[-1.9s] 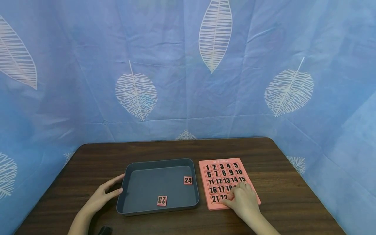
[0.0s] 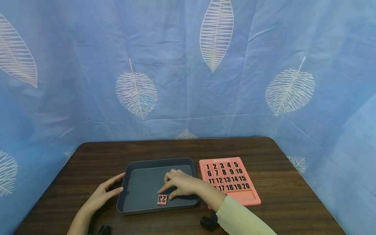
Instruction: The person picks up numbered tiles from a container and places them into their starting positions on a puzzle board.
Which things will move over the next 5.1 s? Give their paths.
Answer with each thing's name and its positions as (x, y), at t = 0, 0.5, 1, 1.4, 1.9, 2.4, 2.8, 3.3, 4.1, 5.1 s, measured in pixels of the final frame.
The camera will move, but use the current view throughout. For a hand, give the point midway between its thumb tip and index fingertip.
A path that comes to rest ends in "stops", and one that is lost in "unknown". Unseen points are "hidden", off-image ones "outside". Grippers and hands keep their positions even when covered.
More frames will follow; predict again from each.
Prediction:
pink number 23 tile: (162, 199) (162, 199) (164, 202) (168, 198) (179, 190) (201, 189) (215, 187) (227, 191) (235, 196) (233, 197)
right hand: (168, 197) (166, 199) (168, 200) (174, 197) (186, 193) (208, 193) (221, 193) (232, 196) (239, 201) (232, 194)

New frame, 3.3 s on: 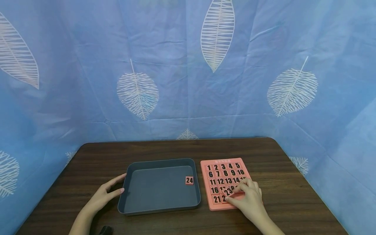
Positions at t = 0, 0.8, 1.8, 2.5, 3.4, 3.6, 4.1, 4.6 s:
pink number 23 tile: (228, 192) (236, 197) (234, 198) hidden hidden hidden (235, 199) (235, 199)
right hand: (233, 197) (240, 202) (234, 195) (207, 185) (192, 180) (192, 181) (193, 182) (192, 179)

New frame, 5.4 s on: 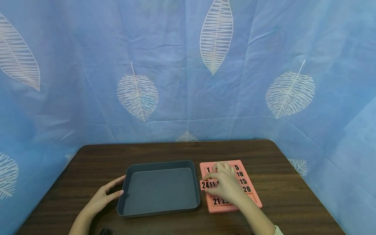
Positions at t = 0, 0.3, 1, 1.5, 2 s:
pink number 24 tile: (204, 185) (216, 189) (239, 198) (242, 198) (242, 199)
right hand: (207, 187) (218, 191) (241, 199) (245, 200) (245, 198)

